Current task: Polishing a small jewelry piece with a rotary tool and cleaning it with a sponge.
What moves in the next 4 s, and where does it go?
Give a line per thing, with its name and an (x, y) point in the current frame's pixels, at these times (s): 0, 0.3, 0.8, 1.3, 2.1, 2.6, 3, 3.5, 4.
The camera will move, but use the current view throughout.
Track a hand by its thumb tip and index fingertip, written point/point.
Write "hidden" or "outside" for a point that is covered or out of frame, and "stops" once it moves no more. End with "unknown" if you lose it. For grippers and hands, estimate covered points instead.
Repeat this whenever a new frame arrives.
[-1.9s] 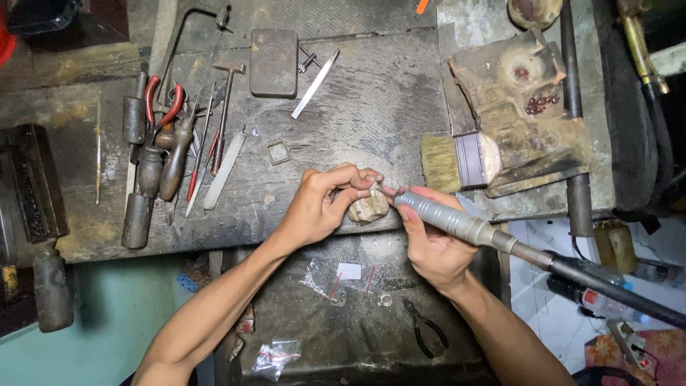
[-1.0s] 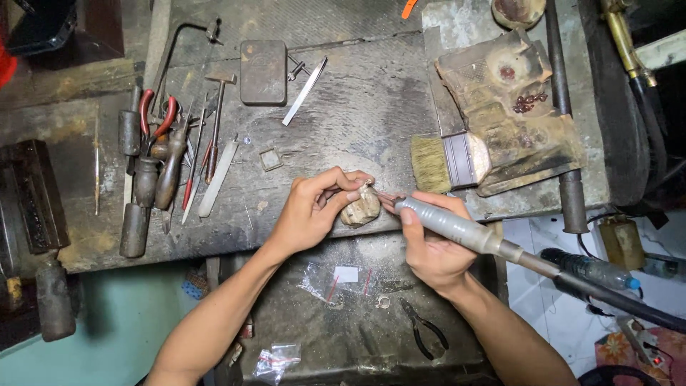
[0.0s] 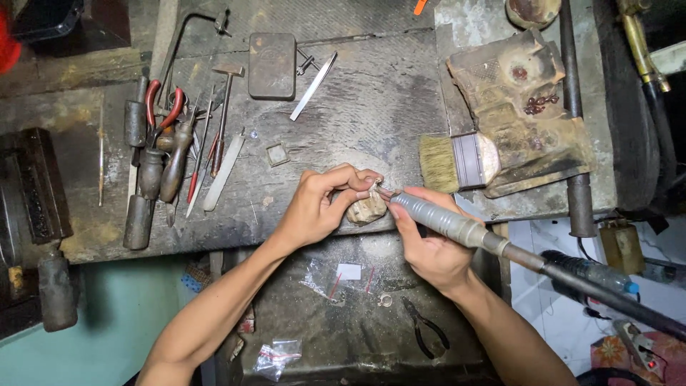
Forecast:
grey rotary tool handpiece: (444, 221) (444, 221) (455, 229) (462, 227) (462, 219) (461, 219) (461, 219) (462, 218) (464, 212)
small silver ring: (375, 188) (376, 186) (375, 187) (368, 179) (359, 172) stops
left hand: (367, 189)/(366, 194) (367, 192)/(366, 196) (368, 191)/(369, 188) (365, 189)/(371, 169) (357, 183)/(361, 153) (349, 174)/(361, 153) (348, 173)/(362, 154) (347, 171)/(362, 156) (353, 178)/(364, 159)
right hand: (391, 205)/(405, 196) (390, 205)/(404, 195) (403, 211)/(419, 198) (411, 212)/(422, 194) (419, 205)/(429, 190) (418, 205)/(430, 190) (419, 205)/(431, 189) (418, 206)/(429, 188) (420, 203)/(434, 185)

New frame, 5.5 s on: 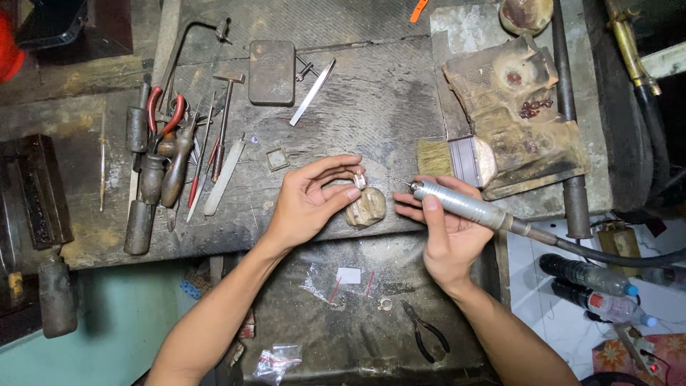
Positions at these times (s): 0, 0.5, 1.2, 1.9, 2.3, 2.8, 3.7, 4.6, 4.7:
grey rotary tool handpiece: (463, 206) (474, 200) (458, 211) (459, 209) (458, 212) (449, 228) (444, 231) (440, 230) (437, 231)
small silver ring: (359, 180) (361, 180) (364, 182) (363, 183) (363, 184) (371, 193) stops
left hand: (360, 195)/(357, 159) (360, 195)/(359, 161) (359, 191)/(362, 166) (360, 193)/(361, 173) (361, 194)/(362, 173) (363, 193)/(370, 183) (368, 193)/(371, 192) (368, 194)/(367, 196) (368, 195)/(367, 197)
right hand: (425, 199)/(439, 178) (442, 192)/(475, 178) (437, 206)/(449, 193) (436, 205)/(452, 194) (438, 208)/(453, 198) (423, 218)/(441, 209) (415, 216)/(437, 210) (400, 217)/(418, 209) (397, 217)/(414, 208)

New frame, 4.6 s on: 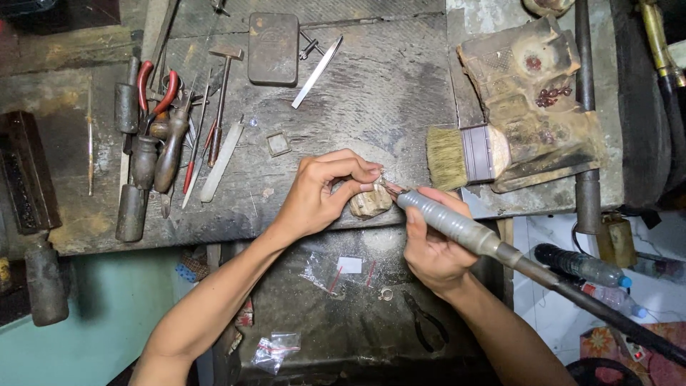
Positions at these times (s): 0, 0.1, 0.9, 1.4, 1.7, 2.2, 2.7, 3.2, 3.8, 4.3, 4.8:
grey rotary tool handpiece: (449, 222) (446, 224) (445, 225) (444, 224) (444, 224) (462, 230) (478, 220) (478, 214) (482, 205) (456, 219) (443, 220)
small silver ring: (378, 181) (378, 180) (378, 181) (380, 181) (380, 181) (378, 179) (374, 173) (367, 171) (378, 175) (379, 181) (378, 182)
left hand: (375, 183)/(373, 185) (375, 184)/(373, 186) (375, 183)/(372, 187) (374, 185)/(373, 187) (374, 184)/(371, 188) (371, 184)/(374, 182) (370, 183)/(372, 164) (369, 183)/(371, 155) (369, 184)/(377, 168) (374, 187)/(374, 181) (374, 184)/(371, 187)
right hand: (407, 207)/(427, 200) (404, 207)/(423, 199) (404, 208)/(423, 199) (399, 205)/(419, 196) (401, 206)/(420, 197) (424, 211)/(439, 200) (446, 205)/(467, 196) (446, 201)/(474, 193) (450, 198)/(477, 182) (423, 207)/(448, 201) (402, 204)/(428, 199)

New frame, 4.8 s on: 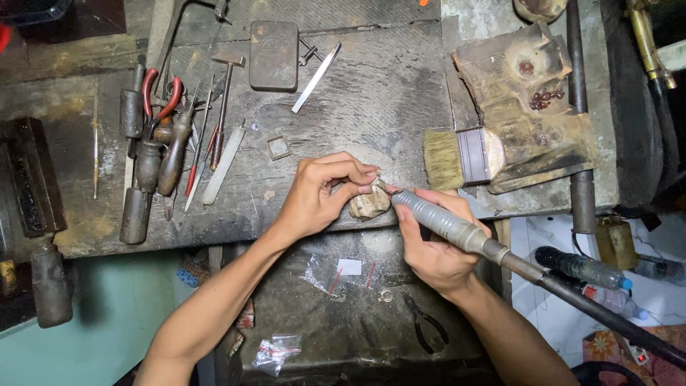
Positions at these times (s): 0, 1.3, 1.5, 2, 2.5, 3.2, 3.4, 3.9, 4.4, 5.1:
grey rotary tool handpiece: (441, 221) (454, 222) (449, 224) (437, 223) (437, 222) (470, 215) (469, 210) (469, 207) stops
small silver ring: (376, 183) (376, 182) (377, 181) (375, 182) (377, 182) (373, 174) (370, 171) stops
left hand: (372, 186)/(369, 188) (371, 186)/(372, 184) (372, 187)/(372, 183) (373, 187)/(370, 187) (374, 188)/(371, 189) (371, 184)/(373, 162) (366, 183)/(368, 155) stops
right hand: (400, 205)/(425, 200) (406, 203)/(424, 200) (407, 205)/(426, 199) (393, 205)/(410, 194) (390, 204)/(406, 193) (429, 201)/(446, 188) (431, 199)/(447, 184) (434, 200)/(449, 182) (445, 199)/(450, 180) (442, 197)/(451, 177)

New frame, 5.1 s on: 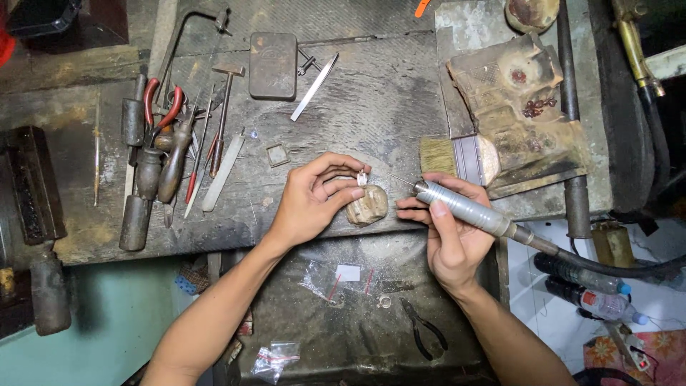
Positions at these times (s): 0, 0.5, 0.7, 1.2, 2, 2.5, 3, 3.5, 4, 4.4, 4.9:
grey rotary tool handpiece: (464, 209) (464, 207) (466, 207) (471, 204) (456, 214) (453, 224) (444, 219) (443, 219) (443, 219) (447, 222) (444, 217)
small silver ring: (362, 178) (356, 172) (357, 172) (359, 179) (368, 188) (373, 188) stops
left hand: (364, 191)/(363, 166) (353, 183)/(359, 157) (353, 180)/(361, 157) (355, 186)/(364, 162) (368, 192)/(369, 181) (367, 195)/(369, 189) (367, 193)/(366, 192) stops
right hand: (438, 204)/(446, 184) (439, 203)/(448, 181) (441, 202)/(451, 179) (449, 200)/(475, 179) (425, 207)/(448, 197) (422, 212)/(450, 210) (407, 207)/(427, 198) (398, 208)/(416, 197) (396, 206)/(412, 197) (407, 208)/(424, 200) (400, 203)/(416, 195)

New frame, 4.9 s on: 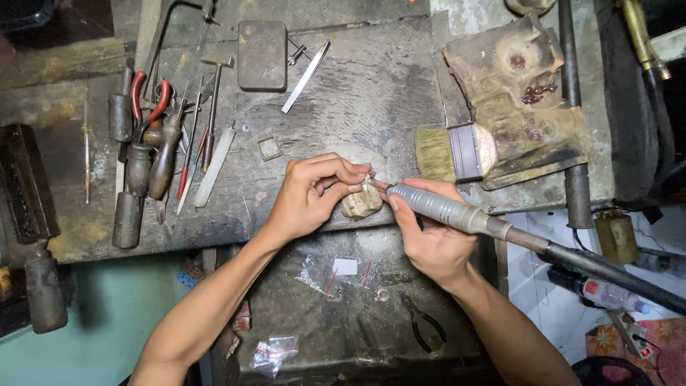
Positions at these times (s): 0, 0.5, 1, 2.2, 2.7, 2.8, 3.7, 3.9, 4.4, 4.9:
grey rotary tool handpiece: (438, 208) (439, 207) (452, 215) (448, 218) (449, 218) (449, 218) (450, 217) (452, 213) (455, 203) (446, 211)
small silver ring: (368, 180) (368, 178) (367, 178) (350, 166) (348, 165) (348, 165) (349, 167) (349, 166) (361, 175) (367, 180)
left hand: (361, 185)/(359, 185) (363, 185)/(361, 184) (364, 182)/(361, 180) (351, 175)/(352, 155) (345, 170)/(351, 152) (344, 169)/(351, 153) (344, 172)/(345, 158) (344, 170)/(345, 157) (357, 183)/(361, 164) (361, 184)/(364, 177)
right hand: (394, 194)/(410, 186) (393, 194)/(408, 183) (402, 200)/(421, 189) (406, 205)/(421, 190) (405, 207)/(419, 192) (406, 208)/(420, 192) (406, 207)/(422, 191) (412, 203)/(426, 186) (421, 196)/(433, 177) (415, 200)/(430, 188)

